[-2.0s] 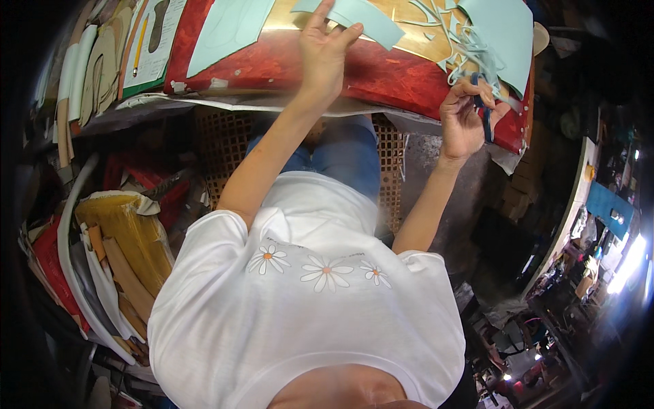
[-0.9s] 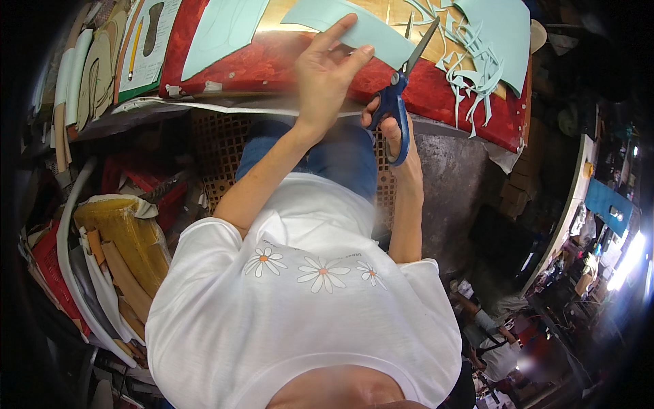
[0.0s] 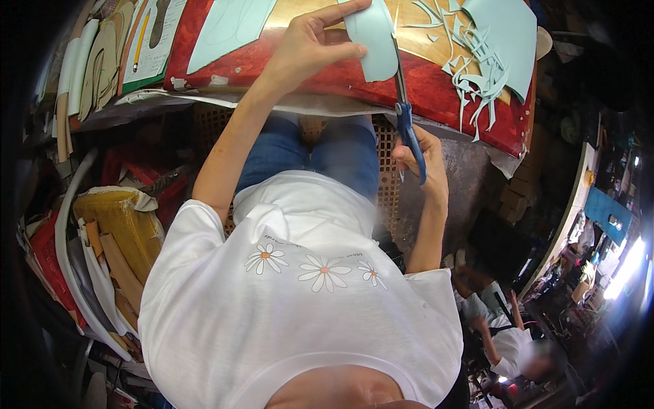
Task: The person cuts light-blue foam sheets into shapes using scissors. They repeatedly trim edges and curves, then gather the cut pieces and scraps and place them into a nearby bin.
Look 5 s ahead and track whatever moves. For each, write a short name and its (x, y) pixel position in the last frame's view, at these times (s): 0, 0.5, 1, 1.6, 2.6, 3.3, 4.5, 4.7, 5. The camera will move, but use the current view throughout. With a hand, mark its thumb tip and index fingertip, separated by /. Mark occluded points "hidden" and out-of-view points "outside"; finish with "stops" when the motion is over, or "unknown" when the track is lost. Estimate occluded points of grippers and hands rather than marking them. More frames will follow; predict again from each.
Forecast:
blue-handled scissors: (403, 108) (395, 109) (389, 116) (398, 125) (410, 92) (417, 112) (403, 80) (403, 83) (406, 98)
light-blue foam piece: (372, 33) (377, 48) (375, 50) (386, 64) (384, 86) (346, 83) (371, 38) (368, 35) (369, 27)
left hand: (368, 45)/outside (370, 61)/(369, 11) (370, 45)/(366, 5) (375, 66)/(374, 26) (376, 91)/(386, 50) (338, 80)/(371, 52) (394, 64)/(375, 28) (387, 62)/(370, 25) (369, 55)/(369, 13)
right hand: (386, 152)/(398, 146) (372, 146)/(381, 138) (365, 140)/(373, 139) (378, 126)/(369, 115) (406, 134)/(385, 122) (407, 154)/(416, 146) (392, 112)/(376, 110) (393, 117)/(381, 116) (403, 139)/(394, 133)

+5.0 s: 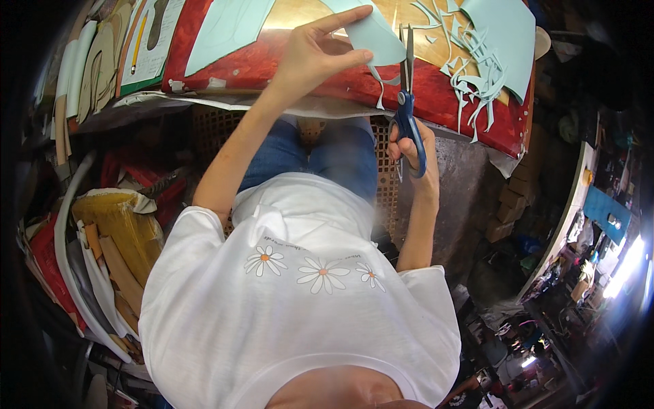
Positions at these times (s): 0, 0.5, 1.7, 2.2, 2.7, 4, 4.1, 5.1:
blue-handled scissors: (405, 100) (415, 107) (388, 107) (387, 114) (387, 120) (401, 89) (405, 92) (409, 87)
light-blue foam piece: (368, 29) (364, 29) (372, 39) (377, 46) (382, 51) (366, 75) (363, 76) (356, 68)
left hand: (367, 57)/(368, 14) (356, 52)/(372, 5) (368, 40)/outside (372, 63)/(377, 18) (369, 41)/(370, 4) (355, 88)/(372, 50) (347, 86)/(367, 51) (343, 59)/(379, 28)
right hand: (402, 141)/(393, 135) (403, 157)/(406, 141) (370, 149)/(383, 144) (363, 133)/(372, 128) (362, 128)/(370, 123) (398, 131)/(392, 125) (403, 137)/(399, 128) (402, 122)/(397, 121)

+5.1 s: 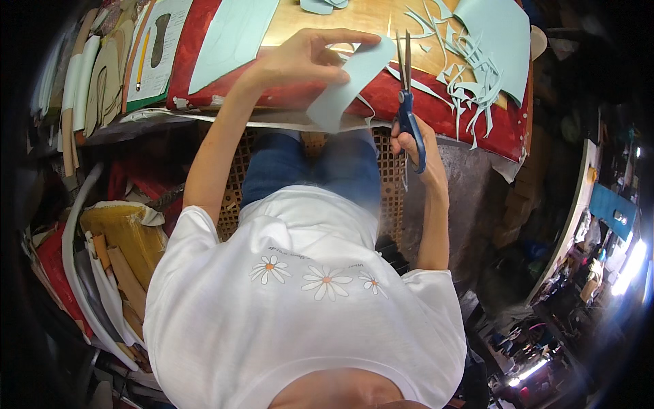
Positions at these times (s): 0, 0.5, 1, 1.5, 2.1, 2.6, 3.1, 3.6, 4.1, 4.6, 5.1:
blue-handled scissors: (405, 98) (403, 102) (404, 106) (409, 94) (431, 74) (401, 95) (346, 143) (347, 144) (347, 143) (354, 140) (362, 118)
light-blue foam piece: (353, 82) (361, 95) (359, 97) (326, 38) outside outside hidden hidden hidden hidden hidden
light-blue foam sheet with traced outlines: (232, 39) (232, 39) (232, 39) (232, 39) (240, 29) (237, 36) (309, 74) (313, 86) (312, 92) (318, 97) (330, 91)
bunch of thin foam scraps: (472, 74) (472, 74) (472, 74) (472, 74) (449, 52) (464, 67) stops
left hand: (339, 74)/(372, 42) (355, 98)/(382, 55) (357, 95)/(385, 56) (331, 18)/outside (234, 30)/(204, 14) (226, 35)/(214, 22) (310, 85)/(301, 43) (311, 102)/(310, 53) (314, 83)/(311, 42) (327, 93)/(324, 45) (334, 71)/(334, 31)
right hand: (399, 134)/(395, 133) (402, 144)/(393, 138) (399, 148)/(398, 141) (394, 124)/(399, 137) (432, 87)/(436, 108) (450, 119)/(393, 132) (336, 182)/(337, 173) (337, 185)/(347, 181) (336, 182)/(347, 180) (332, 166)/(336, 160) (340, 151)/(338, 140)

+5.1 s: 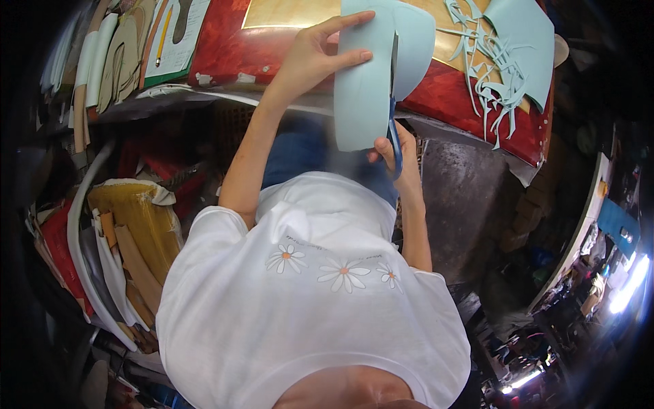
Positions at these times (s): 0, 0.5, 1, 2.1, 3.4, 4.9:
blue-handled scissors: (392, 107) (397, 94) (424, 46) (422, 69) (401, 108) (408, 133)
light-blue foam sheet with traced outlines: (368, 76) (372, 74) (392, 46) (378, 68) (362, 45) (370, 43)
left hand: (370, 57)/(372, 18) (373, 61)/(376, 20) (398, 40)/(406, 2) (409, 51)/(419, 35) (380, 62)/(354, 23) (370, 40)/outside
right hand: (369, 138)/(366, 127) (375, 123)/(373, 117) (406, 74)/(398, 77) (414, 116)/(393, 92) (386, 158)/(379, 145) (390, 185)/(403, 167)

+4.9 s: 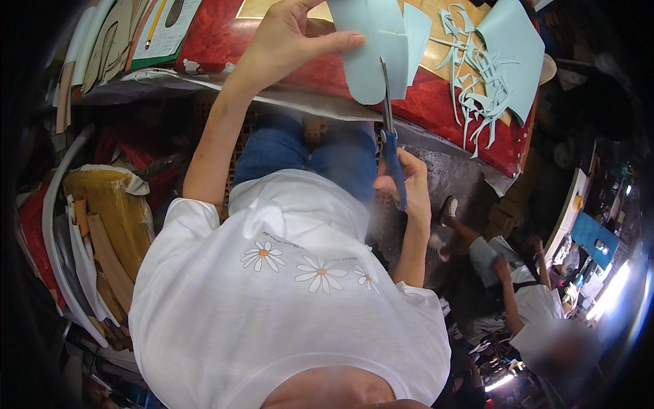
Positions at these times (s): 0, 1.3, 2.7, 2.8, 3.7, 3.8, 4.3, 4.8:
blue-handled scissors: (389, 136) (394, 144) (415, 96) (413, 94) (415, 112) (416, 104) (389, 97) (389, 92)
light-blue foam sheet with traced outlines: (368, 43) (386, 56) (389, 86) (388, 79) (338, 64) (336, 52) (393, 24) (389, 14)
left hand: (364, 41)/outside (382, 49)/(383, 2) (380, 96)/(404, 53) (375, 95)/(400, 56) (331, 58)/(379, 52) (348, 40)/(390, 21) (383, 43)/(382, 24) (397, 36)/(388, 2)
right hand: (368, 186)/(381, 169) (367, 143)/(365, 122) (401, 145)/(390, 124) (401, 144)/(389, 125) (407, 160)/(421, 148) (406, 147)/(415, 142) (367, 133)/(365, 134) (353, 125)/(364, 126)

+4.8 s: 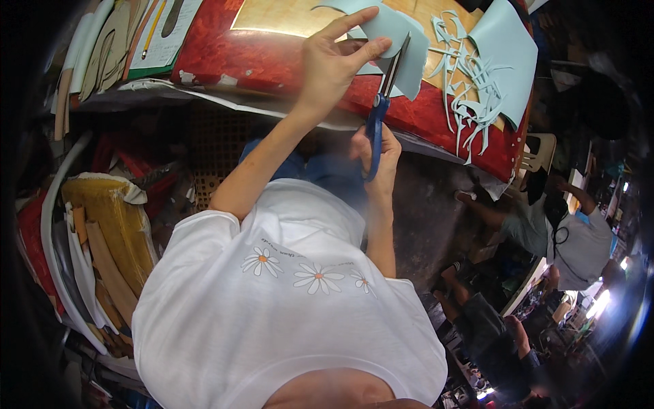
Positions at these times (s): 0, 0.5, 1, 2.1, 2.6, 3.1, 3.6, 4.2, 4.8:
blue-handled scissors: (381, 102) (392, 96) (404, 95) (464, 140) (402, 133) (406, 122) (384, 120) (393, 109) (401, 102)
light-blue foam sheet with traced outlines: (380, 25) (372, 31) (383, 31) (345, 5) stops
light-blue foam strip: (409, 26) (409, 26) (409, 26) (409, 26) (401, 65) (391, 43) (377, 41) (369, 11) (377, 45)
curved light-blue foam offcut: hidden hidden hidden (478, 59) (459, 69) stops
left hand: (387, 47)/(379, 12) (387, 64)/(379, 25) (379, 49)/(384, 16) (439, 41)/(450, 30) (408, 42)/(406, 21) (379, 22)/outside (364, 44)/(352, 23) (357, 32)/(350, 9) (369, 65)/(364, 44)
right hand: (346, 136)/(357, 137) (365, 137)/(370, 130) (382, 133)/(395, 134) (442, 150)/(425, 153) (386, 153)/(373, 162) (409, 139)/(386, 151) (366, 145)/(350, 139) (361, 140)/(360, 129) (386, 148)/(370, 125)

